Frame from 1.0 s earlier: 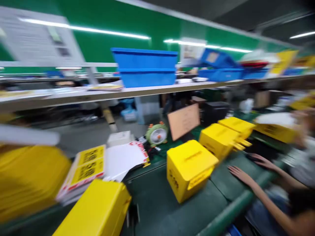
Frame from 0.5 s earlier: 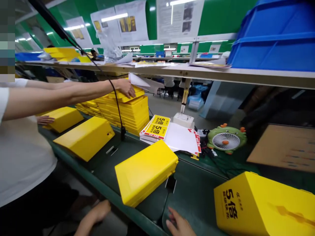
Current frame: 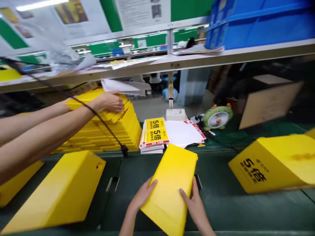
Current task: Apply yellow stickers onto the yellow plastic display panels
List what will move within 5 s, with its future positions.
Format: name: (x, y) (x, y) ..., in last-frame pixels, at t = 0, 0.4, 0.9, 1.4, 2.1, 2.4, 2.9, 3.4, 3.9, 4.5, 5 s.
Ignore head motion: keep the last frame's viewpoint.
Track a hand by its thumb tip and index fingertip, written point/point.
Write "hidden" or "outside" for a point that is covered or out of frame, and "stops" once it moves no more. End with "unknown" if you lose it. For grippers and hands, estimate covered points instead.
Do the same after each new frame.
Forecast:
yellow plastic display housing: (170, 187) (166, 177) (163, 162) (169, 189) stops
sticker backing sheet with red strip: (156, 131) (156, 131) (153, 125) (160, 162) (169, 163) (165, 161) (165, 133) (167, 128) stops
yellow printed sticker: (157, 136) (157, 136) (156, 129) (170, 158) (180, 159) (177, 155) (91, 169) (178, 166) (173, 174) (171, 171) (171, 169)
yellow printed sticker: (155, 124) (155, 124) (150, 123) (146, 163) (156, 164) (154, 164) (153, 134) (157, 125) stops
left hand: (157, 180)/(157, 177) (146, 161)/(148, 163) (153, 135)/(153, 136) (178, 171)/(178, 164) (185, 168)/(185, 165) (173, 160)/(173, 160) (85, 184)/(82, 183) (171, 185)/(161, 169) (160, 182)/(156, 179) (159, 180)/(155, 179) (159, 179)/(155, 179)
right hand: (182, 187)/(194, 175) (180, 177)/(186, 165) (178, 173)/(177, 165) (182, 167)/(175, 166) (186, 166)/(181, 168) (185, 161)/(183, 168) (179, 133)/(179, 136) (183, 163)/(177, 162) (183, 177)/(182, 164) (181, 177)/(181, 167) (181, 175)/(181, 165)

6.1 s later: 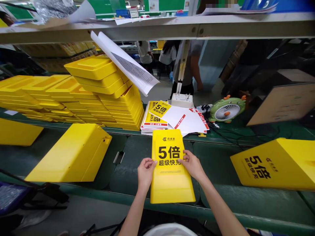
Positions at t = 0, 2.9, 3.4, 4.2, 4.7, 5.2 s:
yellow plastic display housing: (171, 172) (166, 154) (167, 148) (170, 163) stops
sticker backing sheet with red strip: (170, 115) (170, 115) (168, 112) (186, 124) (194, 137) (206, 137)
yellow printed sticker: (160, 109) (160, 109) (158, 108) (175, 123) (175, 130) (182, 131)
left hand: (157, 161)/(153, 162) (145, 142)/(148, 142) (156, 135)/(149, 129) (170, 133)/(176, 129) (169, 139)/(176, 134) (181, 140)/(183, 139)
right hand: (179, 159)/(181, 152) (156, 161)/(153, 156) (166, 118)/(168, 115) (188, 136)/(182, 143) (186, 140)/(181, 136) (185, 141)/(187, 138)

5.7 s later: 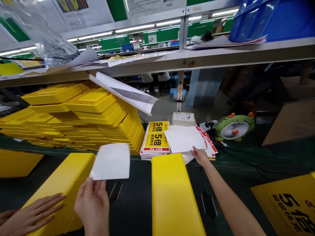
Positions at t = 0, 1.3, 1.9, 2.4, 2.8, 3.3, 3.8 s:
yellow plastic display housing: (175, 197) (175, 197) (175, 197) (175, 197) (175, 197) (178, 205) (175, 204)
yellow printed sticker: (111, 162) (174, 203) (173, 201) (173, 199) (173, 201) (174, 204) (175, 199)
left hand: (94, 175)/(92, 174) (164, 207)/(159, 199) (164, 205)/(159, 198) (164, 204)/(159, 198) (164, 204)/(159, 199) (162, 210)/(152, 196) (184, 173)/(180, 158)
right hand: (191, 144)/(195, 149) (192, 204)/(191, 188) (192, 205)/(192, 197) (192, 203)/(193, 195) (192, 204)/(193, 197) (197, 213)/(197, 196) (199, 230)/(199, 208)

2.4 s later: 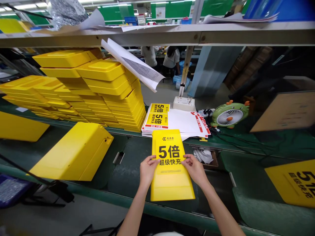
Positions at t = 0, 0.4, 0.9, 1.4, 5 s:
left hand: (161, 159)/(157, 158) (161, 159)/(157, 158) (159, 162)/(151, 156) (179, 141)/(177, 131) unknown
right hand: (183, 161)/(184, 157) (183, 162)/(184, 159) (185, 167)/(187, 157) (186, 178)/(187, 168) (232, 137)/(233, 136)

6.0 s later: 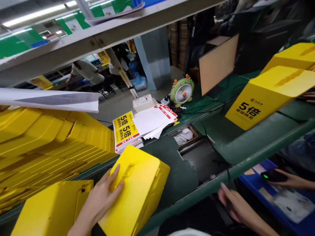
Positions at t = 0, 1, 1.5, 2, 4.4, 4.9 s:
yellow plastic display housing: (135, 191) (132, 177) (131, 171) (137, 179) (193, 142) (193, 142)
sticker backing sheet with red strip: (152, 120) (152, 120) (152, 120) (152, 120) (143, 124) (148, 120)
black power cable: hidden (160, 155) hidden hidden (167, 139) (167, 139)
left hand: (121, 180)/(117, 166) (109, 168)/(107, 161) (116, 174)/(104, 166) (125, 208)/(117, 192) unknown
right hand: (218, 179)/(221, 198) (139, 157)/(139, 155) (140, 197)/(147, 170) (162, 155)/(159, 153) (140, 134)/(141, 134) (150, 126)/(152, 126)

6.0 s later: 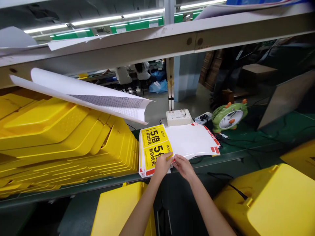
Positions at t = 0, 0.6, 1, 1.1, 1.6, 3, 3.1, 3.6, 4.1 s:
sticker backing sheet with red strip: (157, 148) (157, 146) (159, 148) (163, 148) (174, 149) (169, 175) stops
yellow printed sticker: (158, 154) (159, 153) (166, 150) (159, 144) outside outside outside outside outside
left hand: (173, 157)/(173, 153) (172, 154)/(175, 155) (161, 144)/(162, 146) (149, 141)/(151, 141) outside outside outside outside outside
right hand: (175, 156)/(174, 156) (174, 153)/(173, 154) (178, 151)/(177, 154) (183, 149)/(181, 152) (170, 173)/(173, 166) outside outside outside outside

